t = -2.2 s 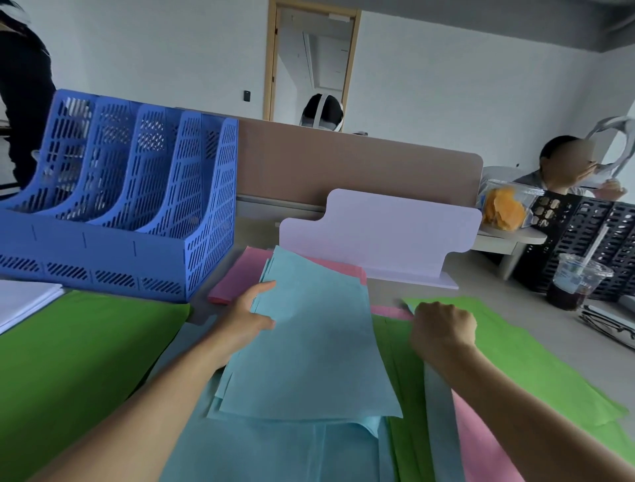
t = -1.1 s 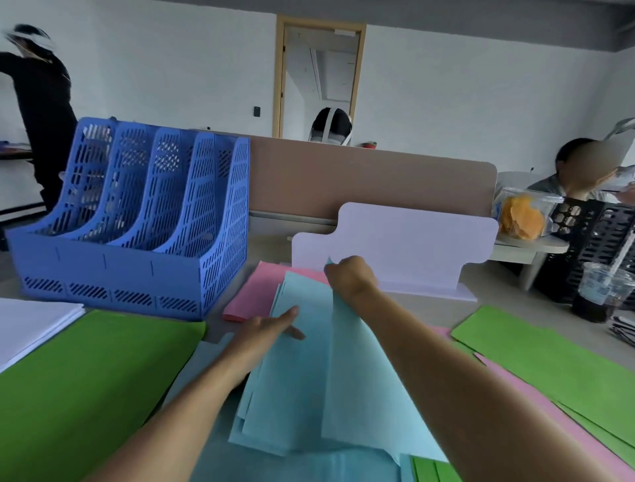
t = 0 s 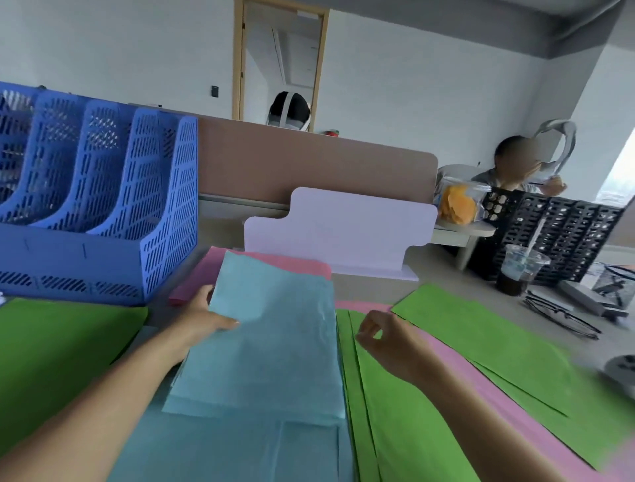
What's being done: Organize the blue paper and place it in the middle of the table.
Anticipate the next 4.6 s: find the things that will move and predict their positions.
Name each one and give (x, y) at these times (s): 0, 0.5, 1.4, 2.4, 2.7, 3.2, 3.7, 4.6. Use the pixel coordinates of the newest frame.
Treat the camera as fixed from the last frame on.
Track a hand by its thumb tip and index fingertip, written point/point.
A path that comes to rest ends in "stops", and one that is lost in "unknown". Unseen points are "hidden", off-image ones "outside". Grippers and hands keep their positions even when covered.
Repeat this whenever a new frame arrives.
stack of blue paper: (268, 340) (283, 329) (292, 320) (290, 284) (292, 285) (274, 296) (247, 313) (246, 343)
left hand: (240, 326)/(226, 297) (249, 328)/(246, 300) (256, 327)/(254, 300) (248, 314)/(251, 298) (251, 309)/(254, 294) unknown
right hand: (357, 334)/(359, 337) (351, 369)/(362, 356) outside/(342, 452) (412, 426)/(399, 419) unknown

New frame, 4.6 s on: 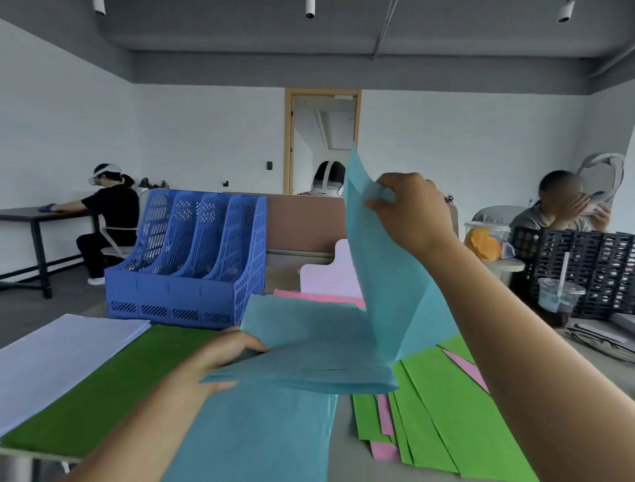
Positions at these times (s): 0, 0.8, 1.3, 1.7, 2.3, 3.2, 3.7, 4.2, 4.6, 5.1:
stack of blue paper: (308, 343) (323, 370) (331, 379) (332, 378) (320, 364) (319, 294) (317, 302) (283, 320) (267, 408) (261, 414)
left hand: (267, 355)/(277, 339) (270, 309)/(290, 338) (303, 332)/(283, 342) (302, 362)/(293, 347) (297, 347)/(293, 326) (293, 256)/(288, 246) (296, 274)/(288, 259) (255, 281)/(256, 281) (244, 383)/(228, 370) (243, 382)/(224, 379)
right hand: (372, 196)/(372, 187) (326, 390)/(314, 382) (368, 335)/(373, 345) (360, 344)/(358, 345) (366, 333)/(372, 338) (352, 237)/(352, 233) (349, 256)/(350, 254) (333, 297)/(320, 290) (333, 368)/(330, 365) (308, 369)/(308, 376)

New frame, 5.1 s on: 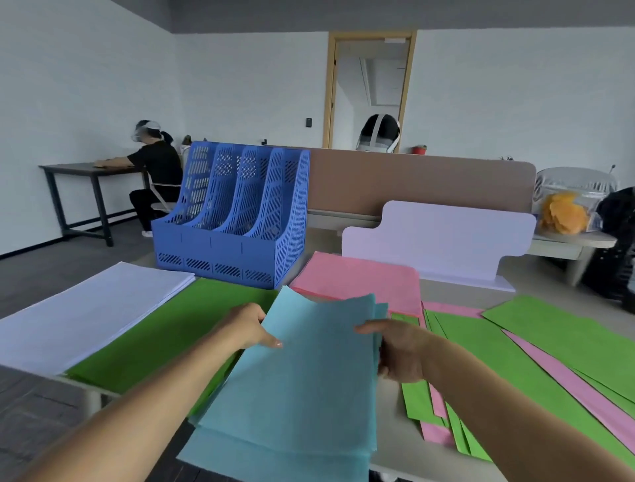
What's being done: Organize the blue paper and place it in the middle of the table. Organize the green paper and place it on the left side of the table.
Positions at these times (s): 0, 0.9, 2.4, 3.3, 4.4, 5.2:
stack of blue paper: (303, 376) (349, 266) (313, 365) (301, 336) stops
stack of green paper: (496, 378) (496, 378) (496, 378) (496, 378) (496, 378) (557, 317)
left hand: (284, 342)/(265, 337) (318, 224)/(315, 213) (274, 347)/(259, 336) (433, 339)/(433, 324) (430, 312)/(424, 306) (448, 333)/(441, 302)
right hand: (353, 337)/(352, 344) (386, 220)/(388, 208) (360, 352)/(348, 352) (470, 327)/(467, 331) (530, 324)/(522, 333) (546, 315)/(529, 323)

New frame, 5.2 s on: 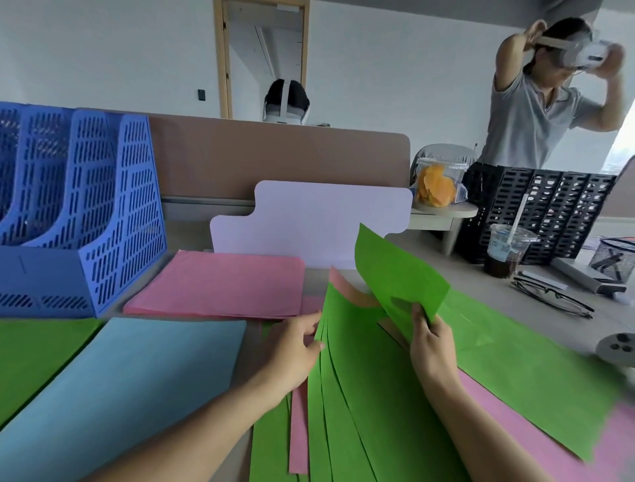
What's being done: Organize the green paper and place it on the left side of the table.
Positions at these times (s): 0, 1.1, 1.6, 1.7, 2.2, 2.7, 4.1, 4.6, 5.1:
stack of green paper: (375, 393) (377, 390) (324, 385) (324, 383) (329, 378) (341, 374) (308, 332) (327, 210) (319, 257)
left hand: (321, 340)/(315, 301) (353, 360)/(320, 355) (268, 309)/(277, 313) (268, 290)/(277, 307) (286, 348)/(275, 323) (288, 336)/(278, 298) (274, 302)/(267, 281) (289, 201)/(268, 192) (294, 236)/(281, 228)
right hand: (418, 301)/(402, 314) (438, 293)/(415, 294) (352, 368)/(352, 369) (368, 379)/(356, 379) (387, 360)/(363, 339) (398, 336)/(430, 327) (386, 315)/(382, 307) (362, 231)/(368, 221) (366, 242)/(362, 239)

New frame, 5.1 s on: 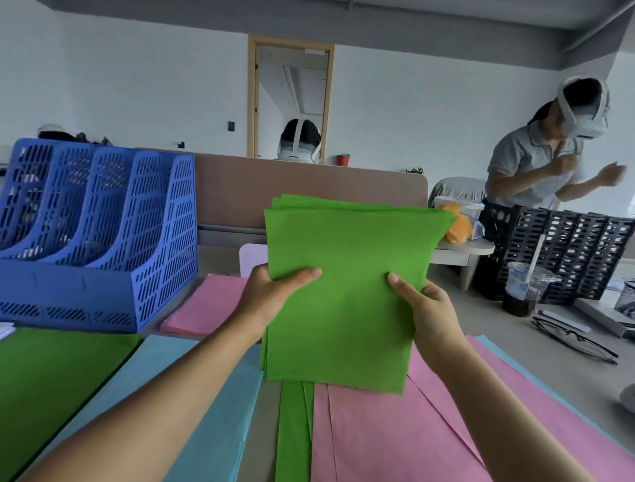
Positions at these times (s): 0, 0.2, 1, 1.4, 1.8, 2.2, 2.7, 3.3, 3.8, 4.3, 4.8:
stack of green paper: (345, 293) (356, 289) (388, 390) (394, 395) (399, 389) (379, 386) (377, 374) (366, 379) (349, 369) (351, 375) (359, 279)
left hand: (322, 271)/(311, 263) (326, 263)/(319, 259) (301, 346)/(298, 334) (302, 356)/(305, 350) (334, 346)/(343, 323) (318, 332)/(309, 316) (307, 310)/(298, 323) (285, 263)/(295, 276) (305, 317)/(310, 330) (316, 317)/(314, 310) (329, 264)/(320, 252)
right hand: (386, 279)/(383, 276) (386, 275)/(387, 268) (430, 380)/(424, 377) (435, 380)/(433, 383) (436, 380)/(436, 383) (421, 372)/(413, 377) (421, 358)/(411, 356) (411, 366)/(397, 359) (411, 356)/(396, 371) (396, 372)/(386, 346) (389, 276)/(387, 261)

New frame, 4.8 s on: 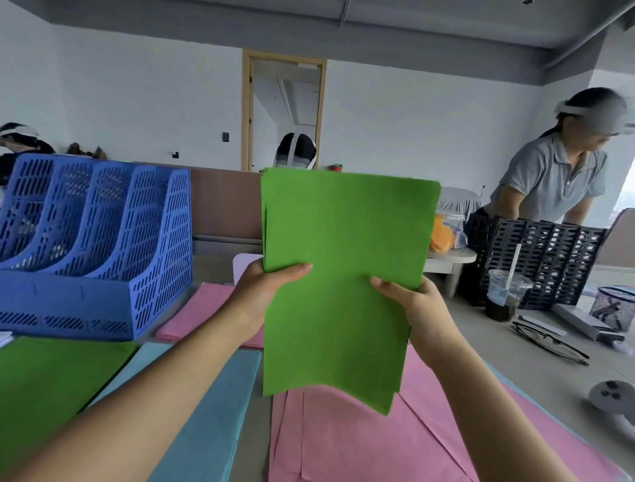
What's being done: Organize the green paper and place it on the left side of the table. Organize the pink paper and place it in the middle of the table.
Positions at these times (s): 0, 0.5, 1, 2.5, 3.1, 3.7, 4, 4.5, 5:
stack of green paper: (340, 286) (336, 306) (180, 235) (93, 360) stops
stack of pink paper: (362, 432) (362, 432) (362, 432) (362, 432) (348, 406) (326, 380) (315, 385) (315, 381) (323, 373)
left hand: (316, 273)/(308, 262) (315, 322)/(309, 306) (161, 235)/(148, 234) (159, 309)/(152, 287) (320, 341)/(298, 334) (290, 355)/(293, 340) (271, 328)/(280, 333) (284, 341)/(288, 338) (291, 354)/(298, 339)
right hand: (370, 283)/(369, 269) (359, 315)/(363, 307) (239, 247)/(238, 235) (173, 343)/(171, 351) (362, 364)/(385, 356) (391, 348)/(391, 357) (344, 364)/(323, 365) (363, 386)/(344, 392) (361, 340)/(364, 331)

